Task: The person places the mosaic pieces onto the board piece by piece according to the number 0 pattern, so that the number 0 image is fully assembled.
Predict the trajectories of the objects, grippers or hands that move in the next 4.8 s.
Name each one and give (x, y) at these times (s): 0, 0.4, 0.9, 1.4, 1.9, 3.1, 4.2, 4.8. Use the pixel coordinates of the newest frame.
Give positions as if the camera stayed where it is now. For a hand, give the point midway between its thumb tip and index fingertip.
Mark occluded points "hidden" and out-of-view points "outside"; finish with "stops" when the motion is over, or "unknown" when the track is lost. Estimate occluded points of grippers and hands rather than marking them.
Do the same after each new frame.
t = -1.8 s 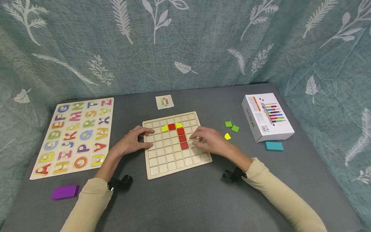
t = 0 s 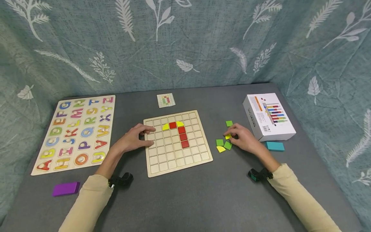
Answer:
yellow quarter-circle tile: (228, 137) (228, 136) (228, 133) (217, 136) (195, 151) (186, 153) stops
right hand: (219, 136) (219, 136) (219, 133) (208, 134) (186, 152) (178, 153) (178, 152) (193, 140)

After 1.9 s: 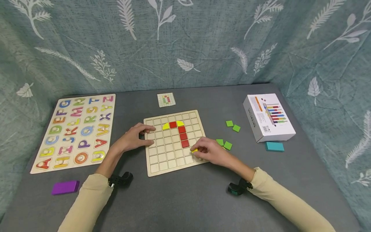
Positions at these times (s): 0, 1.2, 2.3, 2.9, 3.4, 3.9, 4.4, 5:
yellow quarter-circle tile: (195, 150) (186, 152) stops
green square tile: (237, 128) (237, 128) (237, 128) (237, 128) (237, 128) (237, 128) (236, 128) (196, 144)
right hand: (186, 151) (178, 153) (178, 151) (194, 140) (227, 126) (226, 126) (226, 126) (187, 143)

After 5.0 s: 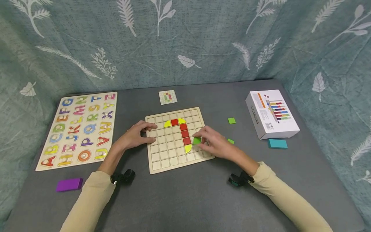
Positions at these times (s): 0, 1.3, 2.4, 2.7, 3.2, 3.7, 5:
green square tile: (197, 141) (184, 149) (181, 150) stops
yellow quarter-circle tile: (223, 146) (223, 146) (223, 146) (223, 146) (223, 146) (223, 146) (212, 146)
right hand: (189, 141) (176, 148) (174, 150) (175, 152) (204, 136) (219, 144) (202, 145)

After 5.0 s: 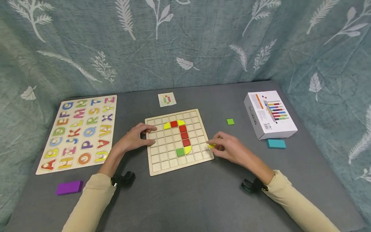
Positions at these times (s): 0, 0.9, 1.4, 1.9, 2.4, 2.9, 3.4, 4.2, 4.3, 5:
yellow quarter-circle tile: (212, 146) (181, 147) (173, 153) stops
green square tile: (231, 121) (231, 121) (231, 121) (231, 121) (231, 121) (231, 121) (231, 121) (230, 121) (231, 121) (179, 131)
right hand: (201, 146) (171, 148) (162, 154) (163, 153) (165, 154) (187, 133) (220, 118) (221, 121) (221, 121) (172, 131)

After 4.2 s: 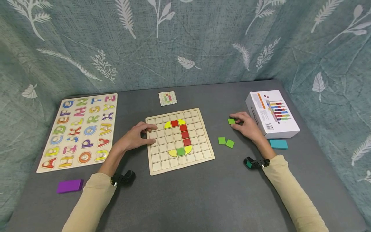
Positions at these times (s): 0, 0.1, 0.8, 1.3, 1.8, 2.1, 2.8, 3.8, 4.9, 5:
green square tile: (231, 121) (232, 121) (180, 130) (167, 132) stops
green square tile: (230, 144) (230, 144) (230, 144) (230, 144) (230, 144) (230, 144) (230, 144) (230, 143) (215, 140) (205, 139)
right hand: (222, 120) (222, 121) (173, 130) (161, 132) (160, 132) (161, 133) (217, 136) (220, 144) (205, 141) (196, 140)

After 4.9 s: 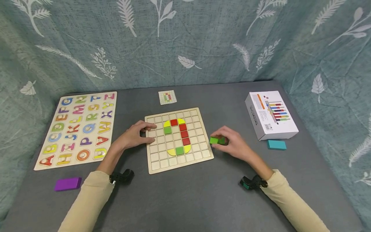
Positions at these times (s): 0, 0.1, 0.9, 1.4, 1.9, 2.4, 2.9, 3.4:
green square tile: (214, 140) (204, 139) (171, 138) stops
green square tile: (222, 140) (222, 140) (222, 140) (222, 140) (222, 140) (222, 140) (221, 141) (207, 139)
right hand: (204, 141) (195, 140) (163, 140) (161, 138) (162, 139) (205, 137) (210, 140) (198, 141)

